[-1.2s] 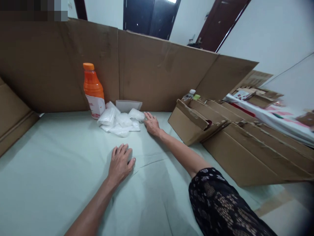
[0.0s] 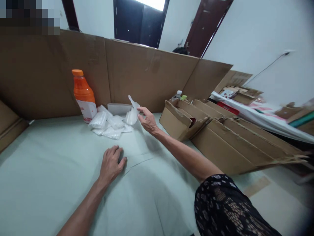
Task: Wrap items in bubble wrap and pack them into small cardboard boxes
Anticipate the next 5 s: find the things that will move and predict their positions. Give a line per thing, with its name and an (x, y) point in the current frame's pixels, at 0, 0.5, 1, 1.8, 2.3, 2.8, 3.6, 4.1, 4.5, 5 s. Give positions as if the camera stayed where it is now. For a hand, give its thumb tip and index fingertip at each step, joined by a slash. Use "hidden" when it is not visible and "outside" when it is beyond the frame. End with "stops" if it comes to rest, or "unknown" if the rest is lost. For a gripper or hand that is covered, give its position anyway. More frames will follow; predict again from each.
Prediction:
bubble wrap sheet: (132, 111) (124, 136) (121, 132) (126, 163) (125, 163) (125, 166) (123, 178) (121, 163) (121, 163) (127, 163)
bubble wrap sheet: hidden hidden hidden hidden (126, 128) (134, 136) (132, 156) (140, 209) (136, 203) outside
left hand: (123, 157)/(123, 149) (119, 155)/(111, 138) (114, 154)/(112, 139) (121, 156)/(116, 144) (120, 156)/(115, 144) (120, 156)/(114, 144) (118, 162)/(122, 157) (119, 163)/(119, 160) (132, 174)/(130, 172) (124, 210)/(118, 205)
right hand: (139, 115)/(135, 109) (135, 113)/(130, 100) (132, 120)/(126, 104) (136, 137)/(132, 133) (135, 135)/(131, 133) (146, 136)/(143, 134) (143, 152)/(141, 150) (153, 198)/(147, 189) (144, 173)/(140, 164) (132, 157)/(136, 154)

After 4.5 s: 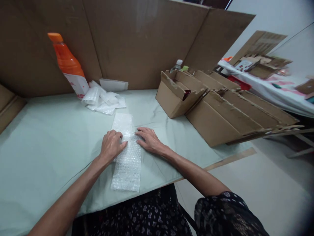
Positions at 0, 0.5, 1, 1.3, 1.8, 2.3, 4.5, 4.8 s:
bubble wrap sheet: (122, 125) (120, 133) (130, 115) (147, 97) (126, 122) (123, 131) (98, 143) (98, 143)
bubble wrap sheet: (128, 163) (123, 182) (119, 171) (99, 187) stops
small cardboard box with blue and white packets: (178, 95) (178, 95) (178, 95) (178, 95) (178, 95) (178, 95) (128, 99) (129, 97)
left hand: (125, 142)/(123, 141) (111, 163)/(109, 161) (113, 145)/(109, 145) (114, 128)/(106, 119) (119, 134)/(112, 126) (116, 140)/(111, 134) (89, 157)/(81, 152) (94, 164)/(89, 155)
right hand: (137, 142)/(133, 135) (126, 129)/(129, 127) (137, 108)/(139, 109) (159, 92)/(162, 93) (135, 118)/(136, 113) (128, 136)/(124, 131) (143, 101)/(137, 93) (129, 139)/(125, 137)

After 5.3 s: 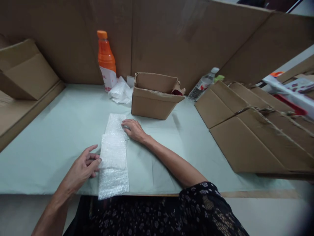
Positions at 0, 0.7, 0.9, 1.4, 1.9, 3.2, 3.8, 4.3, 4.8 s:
bubble wrap sheet: (115, 141) (111, 142) (111, 142) (110, 143) (109, 141) (123, 148) (123, 146) (123, 145) (126, 153)
bubble wrap sheet: (114, 182) (114, 182) (114, 185) (109, 172) (106, 161) (122, 167) (123, 157) (122, 150) (131, 160)
left hand: (103, 158)/(97, 146) (99, 159)/(99, 149) (105, 166)/(112, 160) (95, 172)/(104, 157) (103, 163)/(102, 153) (115, 162)/(116, 153) (117, 153)/(116, 142) (114, 160)/(109, 149) (126, 159)/(120, 147)
right hand: (124, 129)/(119, 126) (122, 139)/(116, 138) (131, 198)/(120, 181) (118, 170)/(118, 171) (115, 152)/(115, 153) (130, 176)/(127, 168) (132, 161)/(129, 154) (128, 151)/(125, 147) (131, 157)/(131, 148)

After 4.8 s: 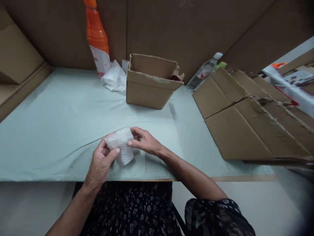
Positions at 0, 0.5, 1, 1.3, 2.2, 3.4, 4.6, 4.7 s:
bubble wrap sheet: (120, 141) (129, 138) (148, 132) (155, 145) (147, 111) (141, 90) (148, 107) (147, 109)
bubble wrap sheet: (123, 146) (129, 141) (147, 134) (155, 147) (147, 112) (142, 93) (147, 108) (147, 110)
small cardboard box with blue and white packets: (151, 83) (151, 83) (151, 83) (153, 85) (143, 112) (145, 109) (143, 114) (143, 114)
left hand: (120, 146)/(114, 135) (131, 143)/(127, 135) (144, 92)/(150, 76) (143, 87)/(147, 88) (126, 131)/(133, 130) (125, 131)/(131, 130) (136, 103)/(141, 106) (138, 106)/(142, 108)
right hand: (124, 144)/(125, 136) (132, 144)/(133, 135) (149, 130)/(152, 132) (157, 146)/(156, 143) (146, 108)/(143, 108) (146, 97)/(144, 95) (157, 110)/(153, 105) (155, 113)/(152, 107)

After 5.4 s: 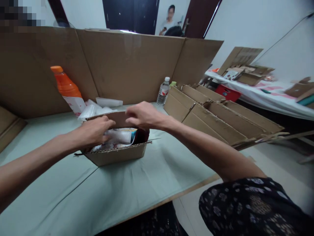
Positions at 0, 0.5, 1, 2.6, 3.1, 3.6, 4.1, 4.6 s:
small cardboard box with blue and white packets: (117, 143) (113, 142) (120, 150) hidden outside stops
small cardboard box with red packets: (209, 125) (209, 125) (209, 125) (209, 125) (209, 125) (209, 125) (224, 134) (135, 156)
left hand: (111, 134)/(115, 127) (81, 150)/(86, 141) (98, 187)/(89, 167) unknown
right hand: (130, 122)/(130, 122) (138, 153)/(138, 136) (141, 148)/(140, 139) (74, 159)/(65, 154) (68, 169)/(63, 167) (117, 158)/(117, 155) (220, 129)/(220, 126) (191, 173)/(180, 162)

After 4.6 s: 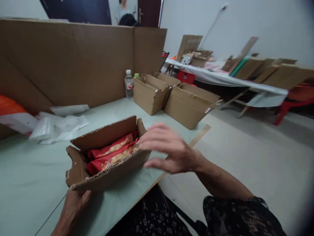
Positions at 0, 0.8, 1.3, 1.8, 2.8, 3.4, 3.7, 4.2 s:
small cardboard box with red packets: (108, 157) (98, 133) (99, 133) (95, 128) (89, 127) (83, 127) stops
bubble wrap sheet: (43, 128) (43, 128) (43, 128) (43, 128) (34, 134) (82, 187) (87, 185) (81, 186)
right hand: (143, 158)/(139, 149) (121, 125)/(116, 123) unknown

